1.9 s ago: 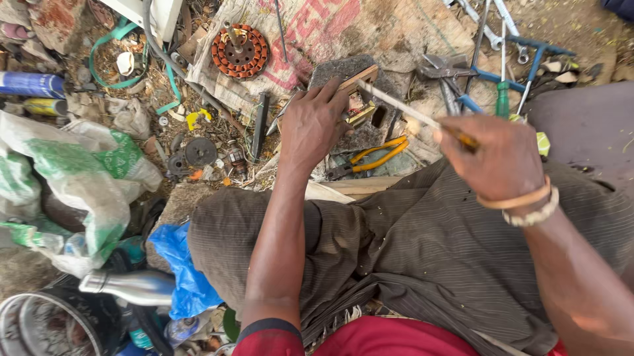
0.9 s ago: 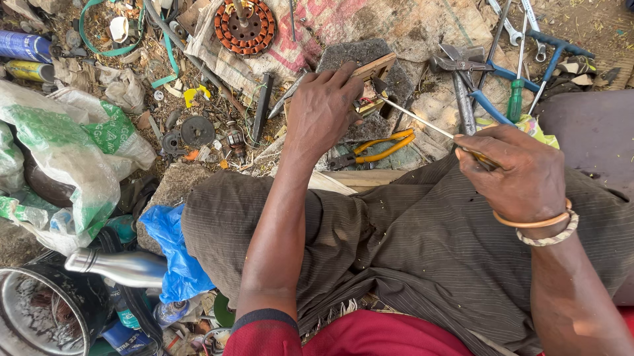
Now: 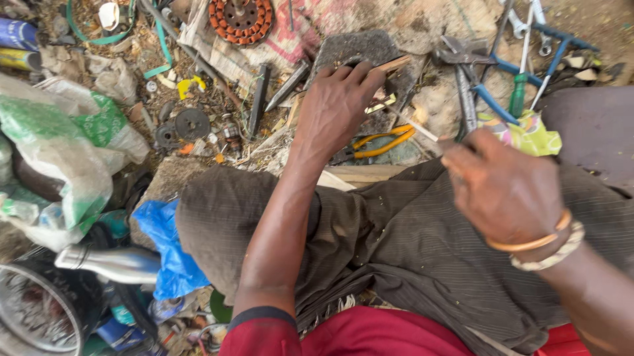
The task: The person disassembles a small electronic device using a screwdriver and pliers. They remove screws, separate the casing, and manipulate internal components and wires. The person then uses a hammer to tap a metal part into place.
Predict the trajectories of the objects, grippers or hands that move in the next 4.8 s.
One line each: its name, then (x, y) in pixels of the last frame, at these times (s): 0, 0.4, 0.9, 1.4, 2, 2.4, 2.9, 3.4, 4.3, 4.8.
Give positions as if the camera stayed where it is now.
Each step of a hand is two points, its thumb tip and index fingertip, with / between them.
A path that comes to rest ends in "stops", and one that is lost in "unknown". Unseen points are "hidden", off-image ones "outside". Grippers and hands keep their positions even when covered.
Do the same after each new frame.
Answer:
wooden board with yellow transformer: (381, 81) (383, 81) (367, 77) (371, 78) (370, 78) (375, 79) (371, 75) (372, 83) (368, 83) (370, 78)
orange-handled screwdriver: (428, 133) (402, 139) (458, 88) (419, 132) (409, 129) (414, 133) (411, 126) (422, 123) (420, 120) (428, 112)
left hand: (365, 106)/(372, 80) (366, 97)/(369, 73) (357, 110)/(360, 70) (363, 113)/(356, 84) (362, 113)/(355, 92) (356, 95)/(361, 92) (362, 102)/(360, 89) (358, 96)/(361, 96) (359, 115)/(351, 99) (361, 111)/(354, 99)
right hand: (457, 166)/(446, 148) (420, 180)/(411, 152) (471, 136)/(469, 108) (443, 168)/(434, 143) (431, 175)/(420, 142) (444, 185)/(428, 149) (441, 178)/(425, 138) (467, 166)/(449, 142) (466, 164)/(438, 126) (476, 143)/(449, 115)

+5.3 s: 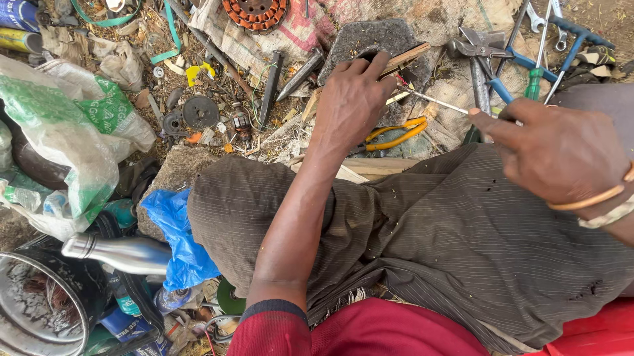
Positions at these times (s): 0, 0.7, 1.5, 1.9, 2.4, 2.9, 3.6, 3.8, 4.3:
wooden board with yellow transformer: (396, 73) (399, 74) (388, 68) (388, 68) (384, 61) (378, 57) (374, 49) (374, 53) (397, 67)
orange-handled screwdriver: (460, 110) (456, 118) (434, 121) (446, 101) (444, 101) (413, 116) (391, 124) (384, 96) (440, 59)
left hand: (379, 90)/(380, 89) (378, 88)/(384, 88) (378, 104)/(371, 85) (378, 104)/(373, 89) (376, 99)/(368, 84) (379, 96)/(367, 81) (381, 89)/(367, 72) (375, 92)/(362, 75) (382, 94)/(383, 65)
right hand: (497, 147)/(479, 118) (479, 142)/(469, 119) (456, 159)/(446, 132) (491, 145)/(467, 110) (473, 126)/(460, 109) (426, 154)/(422, 125) (388, 144)/(394, 120) (380, 126)/(385, 105) (418, 84)/(433, 69)

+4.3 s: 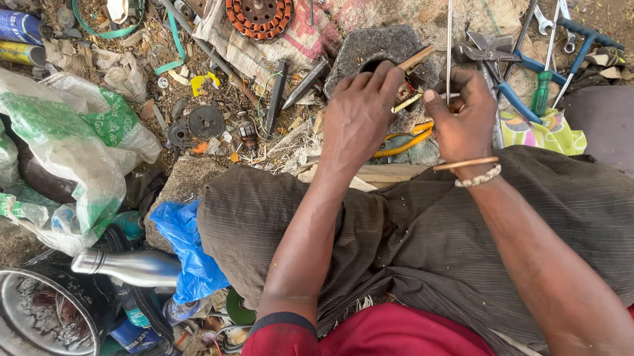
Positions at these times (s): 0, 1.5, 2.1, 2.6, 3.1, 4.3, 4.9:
wooden board with yellow transformer: (406, 79) (5, 202) (50, 154) stops
orange-handled screwdriver: (449, 69) (438, 76) (421, 73) (470, 56) (484, 51) (470, 74) (470, 74)
metal ring with reddish band: hidden hidden hidden hidden hidden outside (403, 88)
left hand: (391, 105)/(393, 77) (10, 164)/outside (64, 167)/(58, 180) (186, 111)/(169, 99) (304, 83)/(294, 76) (320, 40)/(316, 44) (243, 16)/(243, 11)
right hand: (427, 94)/(442, 79) (432, 87)/(437, 81) (421, 92)/(426, 87) (459, 73)/(474, 41) (482, 68)/(479, 41) outside (412, 80)/(426, 69)

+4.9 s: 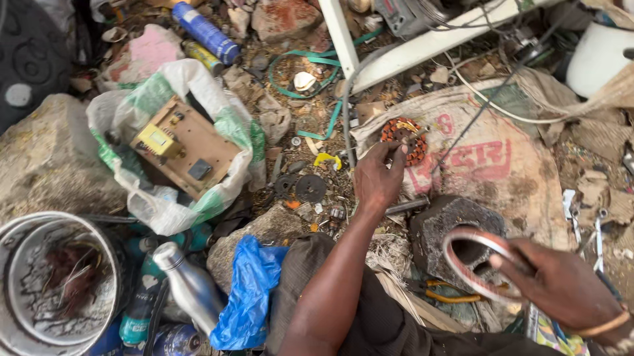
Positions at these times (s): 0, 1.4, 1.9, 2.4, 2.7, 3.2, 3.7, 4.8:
small electric motor: (530, 46) hidden hidden (566, 92) (546, 212) (491, 267) (492, 277) (475, 258)
left hand: (405, 154)/(403, 148) (436, 190)/(435, 186) (425, 182)/(424, 177) (422, 180)/(423, 173) (410, 172)/(412, 166) (447, 258)/(443, 223) (459, 282)/(474, 273) (433, 255)/(442, 233)
right hand: (500, 265)/(509, 261) (529, 85)/(536, 83) unknown

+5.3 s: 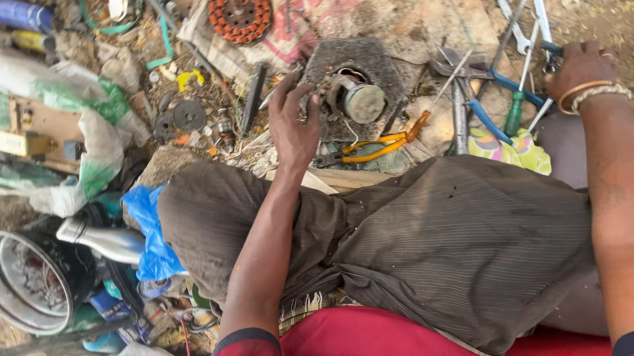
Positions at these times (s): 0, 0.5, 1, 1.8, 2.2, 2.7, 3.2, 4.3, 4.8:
small electric motor: (357, 98) (355, 95) (367, 90) (372, 91) (375, 88) (375, 84) (374, 80) (371, 83) (375, 75)
blue T-handle socket wrench: (551, 97) (522, 114) (477, 141) (461, 130) (462, 100) (470, 35) (464, 49) (458, 11) (442, 23)
left hand: (314, 100)/(308, 87) (329, 99)/(319, 78) (360, 109)/(345, 60) (368, 116)/(355, 60) (373, 114)/(356, 61) (373, 117)/(350, 61) (376, 113)/(346, 57) (373, 110)/(349, 60) (363, 85)/(355, 63)
right hand: (541, 67)/(571, 32) (591, 83)/(626, 67) (495, 162)/(536, 159) (483, 135)/(517, 120) (495, 112)/(512, 101) (553, 40)/(555, 6) outside (470, 10)/outside unknown

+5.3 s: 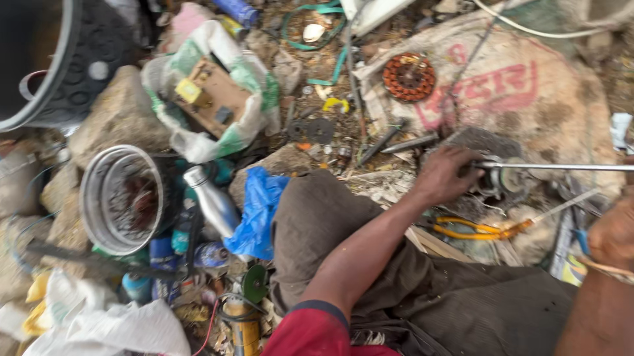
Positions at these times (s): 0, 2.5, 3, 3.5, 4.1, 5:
small electric motor: (498, 179) (495, 176) (487, 173) (491, 188) (502, 196) (513, 190)
blue T-handle socket wrench: (594, 167) hidden hidden outside outside outside
left hand: (481, 176)/(480, 158) (513, 200)/(514, 163) (498, 200)/(501, 157) (475, 215)/(514, 172) (494, 225)/(514, 173) (507, 208)/(519, 176)

